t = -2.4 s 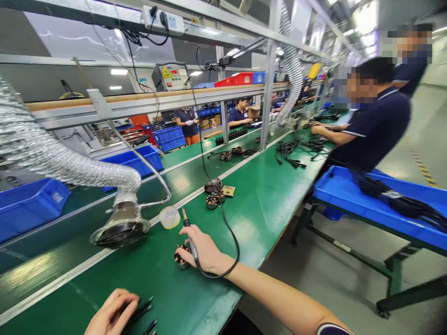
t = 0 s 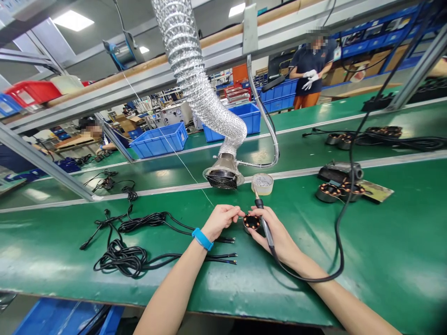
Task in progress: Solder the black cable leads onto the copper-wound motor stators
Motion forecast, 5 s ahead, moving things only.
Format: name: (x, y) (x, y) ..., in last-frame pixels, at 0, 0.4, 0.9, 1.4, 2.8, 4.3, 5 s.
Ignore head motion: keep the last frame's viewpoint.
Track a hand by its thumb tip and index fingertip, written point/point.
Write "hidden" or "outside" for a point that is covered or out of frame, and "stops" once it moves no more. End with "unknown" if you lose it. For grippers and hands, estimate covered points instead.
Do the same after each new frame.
soldering iron: (265, 226) (269, 225) (268, 226) (269, 225) (254, 224) (251, 224) (283, 231)
left hand: (241, 207)/(244, 216) (247, 231)/(244, 235) (236, 234)/(235, 233) (231, 238)/(228, 241) (236, 225)/(233, 227) (236, 223)/(235, 228) (235, 215)/(235, 220)
right hand: (251, 227)/(249, 215) (255, 226)/(255, 212) (257, 231)/(256, 216) (258, 227)/(258, 215) (238, 221)/(240, 213) (240, 219)/(237, 213) (261, 216)/(251, 219)

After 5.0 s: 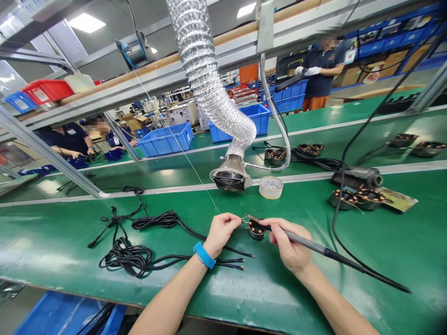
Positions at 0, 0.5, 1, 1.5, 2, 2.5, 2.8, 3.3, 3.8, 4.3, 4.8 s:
soldering iron: (297, 239) (293, 240) (295, 239) (295, 240) (290, 239) (255, 228) (256, 229) (266, 233) (295, 246) (294, 245) (293, 236)
right hand: (273, 222)/(261, 225) (268, 226)/(257, 228) (271, 223)/(260, 226) (271, 224)/(259, 226) (268, 224)/(258, 223) (249, 223)/(238, 210) (250, 225)/(240, 213) (255, 224)/(248, 212) (275, 233)/(266, 236) (272, 233)/(263, 237) (272, 227)/(264, 230)

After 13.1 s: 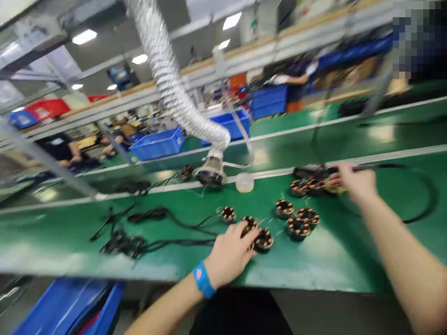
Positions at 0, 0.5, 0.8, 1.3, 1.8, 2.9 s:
cart with blue tray of cables: (66, 309) outside outside outside outside outside
left hand: (252, 253)/(256, 235) (97, 320)/(88, 311) outside outside outside outside

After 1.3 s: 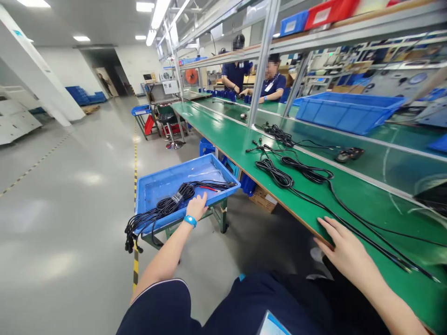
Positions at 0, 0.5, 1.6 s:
cart with blue tray of cables: (183, 194) (163, 184) (143, 177)
left hand: (207, 207)/(205, 193) (175, 201)/(171, 189) (152, 195)/(142, 195)
right hand: (316, 236)/(316, 219) (323, 239)/(318, 218) (304, 225)/(300, 202)

